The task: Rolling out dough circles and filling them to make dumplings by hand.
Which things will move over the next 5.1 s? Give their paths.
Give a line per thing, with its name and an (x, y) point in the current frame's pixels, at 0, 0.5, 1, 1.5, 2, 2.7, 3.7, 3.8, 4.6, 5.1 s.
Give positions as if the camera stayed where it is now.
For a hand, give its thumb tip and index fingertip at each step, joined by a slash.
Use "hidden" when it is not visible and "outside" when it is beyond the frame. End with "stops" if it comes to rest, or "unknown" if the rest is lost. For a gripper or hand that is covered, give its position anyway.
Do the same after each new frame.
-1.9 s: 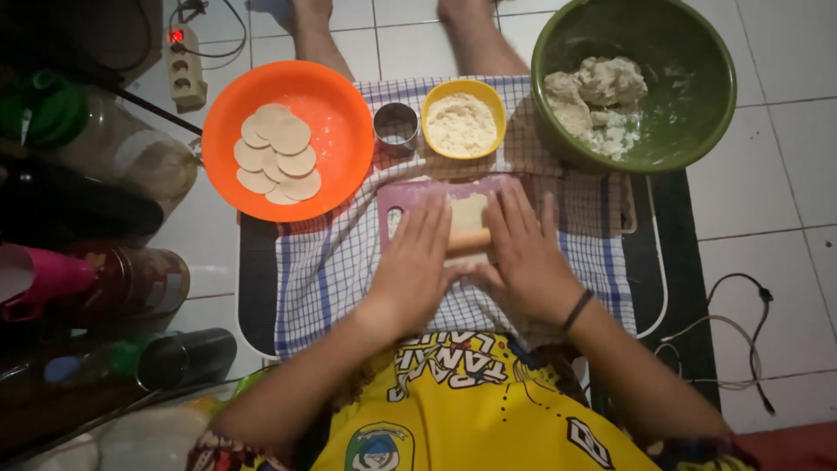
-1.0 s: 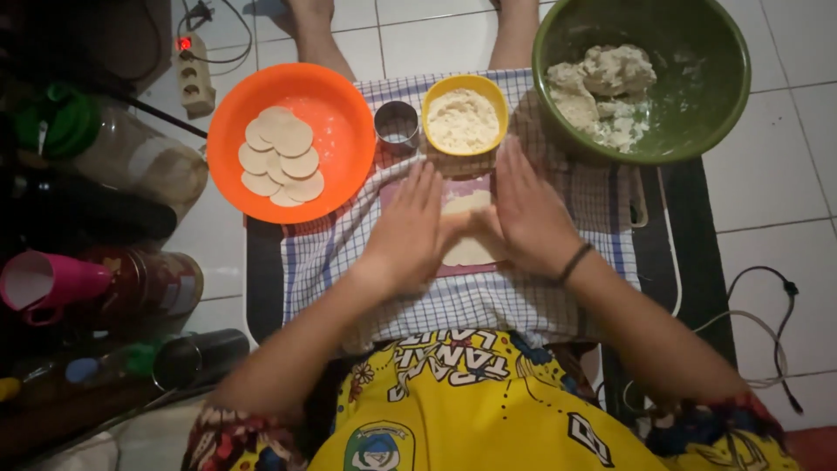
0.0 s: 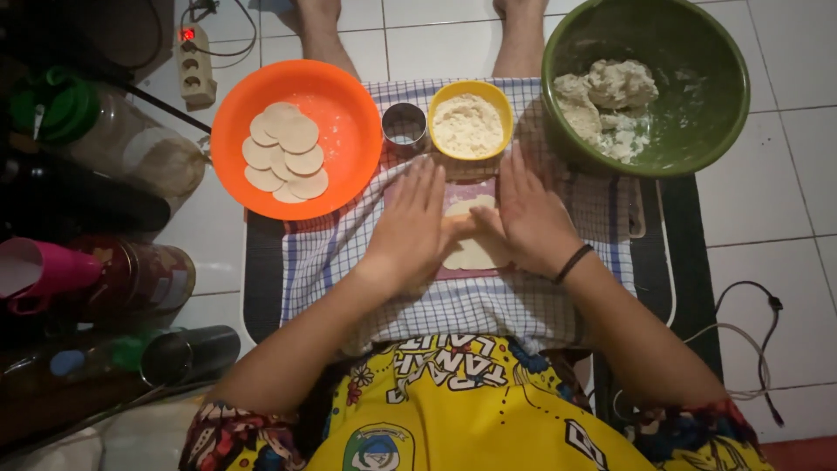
wooden rolling pin: (466, 224) (473, 254) (476, 247) (471, 230) (478, 257) (484, 265) (558, 189) (559, 182) (567, 190) (567, 190)
left hand: (471, 224)/(441, 168) (477, 300)/(449, 238) (486, 283)/(454, 217) (470, 233)/(451, 175) (484, 305)/(458, 243) (481, 322)/(456, 258) (481, 233)/(472, 206) (483, 232)/(472, 205) (475, 266)/(477, 221) (465, 233)/(470, 223)
right hand: (475, 212)/(505, 156) (473, 287)/(501, 220) (485, 274)/(504, 199) (479, 224)/(503, 163) (479, 294)/(505, 227) (492, 312)/(515, 243) (583, 231)/(579, 205) (569, 234)/(569, 205) (493, 241)/(485, 232) (495, 227)/(492, 216)

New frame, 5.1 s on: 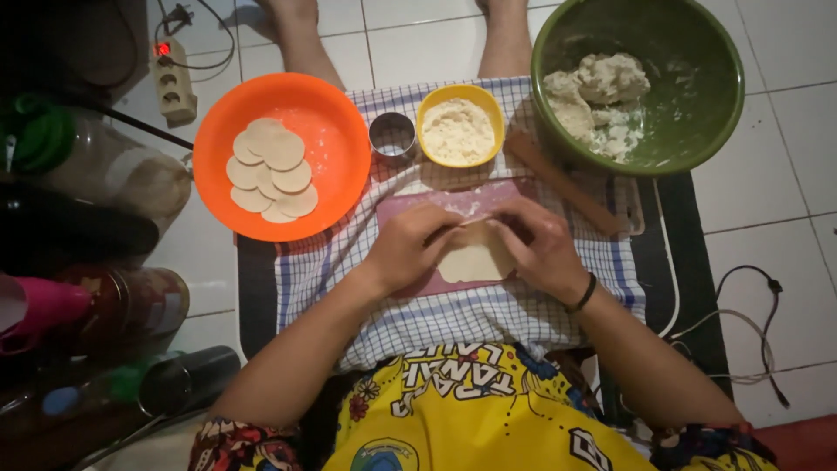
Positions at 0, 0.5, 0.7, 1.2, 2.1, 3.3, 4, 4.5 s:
sheet of dough: (475, 251) (463, 241) (460, 242) (458, 239) (462, 236) stops
left hand: (459, 235)/(464, 224) (451, 219)/(452, 207) (450, 218)/(452, 207) (448, 219)/(451, 207) (453, 244)/(446, 235) (447, 253)/(445, 245) (448, 248)/(449, 237) (448, 251)/(448, 236)
right hand: (489, 226)/(486, 215) (462, 290)/(458, 269) (457, 282)/(456, 265) (447, 283)/(447, 264) (463, 264)/(461, 261) (467, 253)/(471, 248) (469, 247)/(471, 242) (471, 243)/(472, 237)

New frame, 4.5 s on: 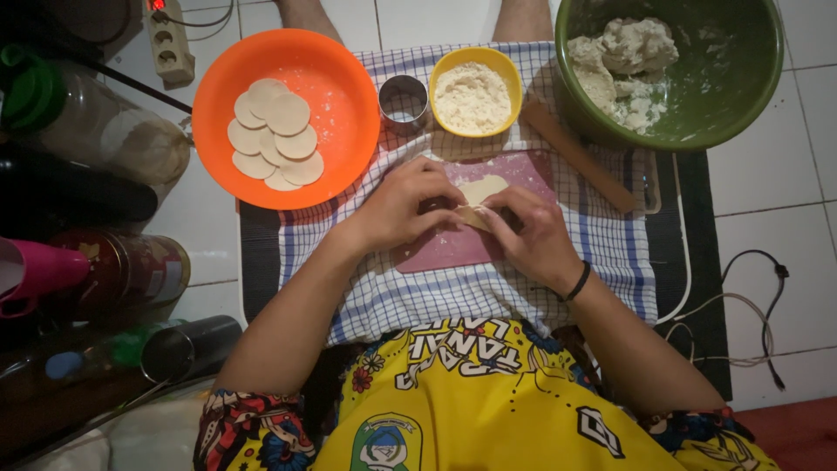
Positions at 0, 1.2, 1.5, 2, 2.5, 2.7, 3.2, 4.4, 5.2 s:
sheet of dough: (477, 200) (484, 212) (477, 227) stops
metal ring cutter: (403, 101) (403, 101) (403, 101) (412, 94) (504, 205) (498, 208) (495, 207) (484, 200) (486, 202)
left hand: (458, 221)/(458, 205) (449, 232)/(452, 218) (447, 207)/(452, 200) (452, 224)/(453, 202) (457, 205)/(459, 194) stops
right hand: (482, 213)/(483, 207) (514, 206)/(510, 196) (459, 136)/(453, 124) (408, 127)/(424, 121) (501, 230)/(509, 194) (494, 232)/(501, 193) (482, 242)/(504, 159) (495, 214)/(484, 182) (489, 221)/(482, 188)

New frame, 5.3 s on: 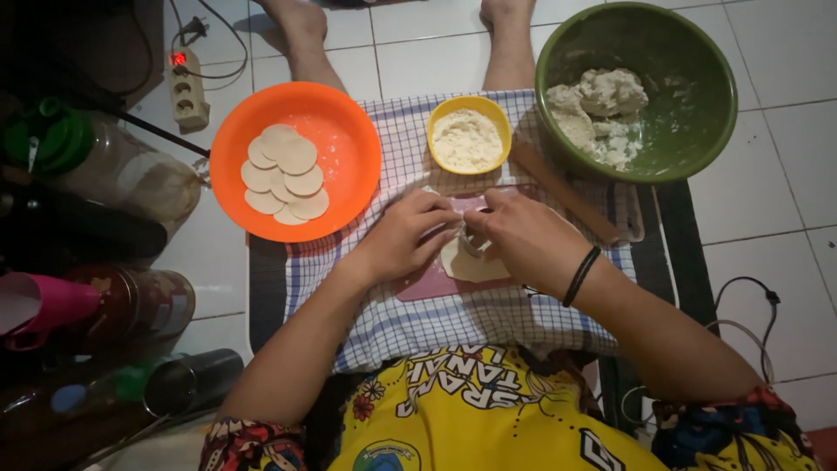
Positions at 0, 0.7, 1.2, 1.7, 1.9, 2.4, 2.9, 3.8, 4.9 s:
metal ring cutter: (479, 234) (477, 227) (476, 235) (477, 233) (471, 181) (405, 165) (398, 158) stops
left hand: (452, 234)/(453, 226) (451, 233)/(456, 219) (448, 229)/(457, 215) (447, 230)/(457, 216) (447, 235)/(457, 217) (439, 251)/(447, 233) (457, 236)/(465, 217) (461, 233)/(464, 222) (473, 237)/(478, 227)
right hand: (483, 254)/(475, 224) (487, 236)/(481, 209) (493, 242)/(473, 223) (477, 242)/(488, 215) (458, 206)/(469, 165) (408, 184)/(411, 137) (491, 267)/(483, 245) (490, 244)/(490, 239) (466, 248)/(462, 225)

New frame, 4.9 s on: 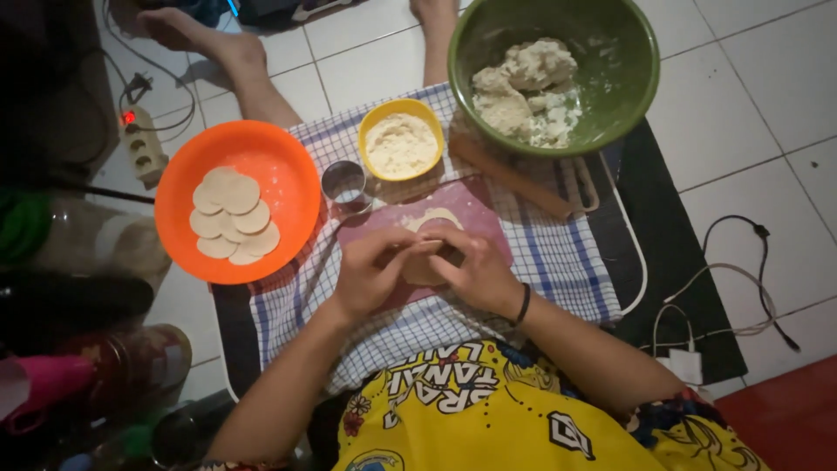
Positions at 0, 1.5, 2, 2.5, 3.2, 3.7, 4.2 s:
round dough wrapper: (425, 246) (397, 226) (395, 210) (394, 219) (388, 224) (388, 212) (323, 219)
left hand: (424, 248)/(426, 237) (398, 228)/(404, 218) (398, 212)/(399, 205) (399, 222)/(398, 214) (397, 218)/(399, 219) (392, 212)/(399, 209) (334, 232)/(335, 224)
right hand: (425, 259)/(416, 237) (426, 242)/(428, 247) (414, 231)/(419, 228) (412, 237)/(419, 237) (400, 245)/(411, 245) (412, 223)/(405, 221) (373, 227)/(365, 220)

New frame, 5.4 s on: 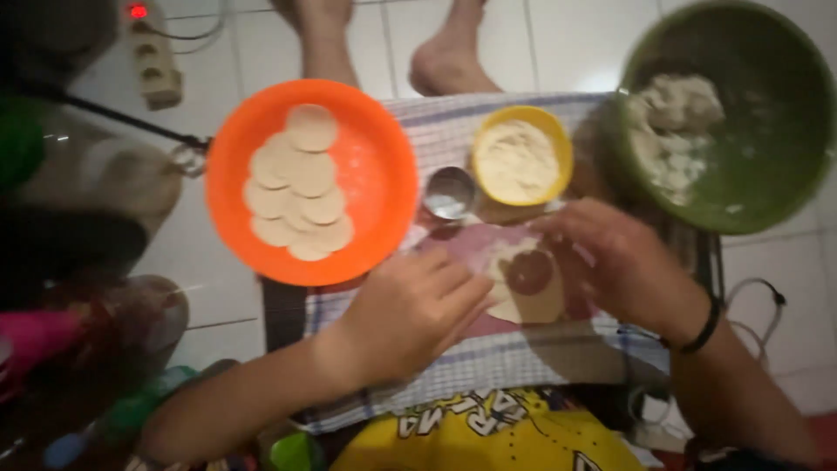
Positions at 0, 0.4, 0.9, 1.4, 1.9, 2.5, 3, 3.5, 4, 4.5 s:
sheet of dough: (523, 285) (508, 272) (502, 294) (501, 305) (501, 304) (500, 306) (502, 306) (502, 307) (501, 307) (510, 304)
left hand: (485, 295)/(479, 284) (492, 284)/(487, 236) (497, 300)/(499, 261) (500, 298)/(488, 285) (479, 303)/(485, 287) (492, 305)/(491, 288) (487, 302)/(491, 288) (501, 314)/(487, 295) (500, 313)/(484, 296) (504, 314)/(505, 301)
right hand: (549, 255)/(532, 230) (531, 259)/(532, 235) (515, 312)/(510, 283) (520, 326)/(521, 301) (522, 323)/(526, 305) (522, 318)/(518, 299) (524, 315)/(519, 299) (523, 309)/(516, 304) (524, 310)/(515, 302) (533, 299)/(521, 288)

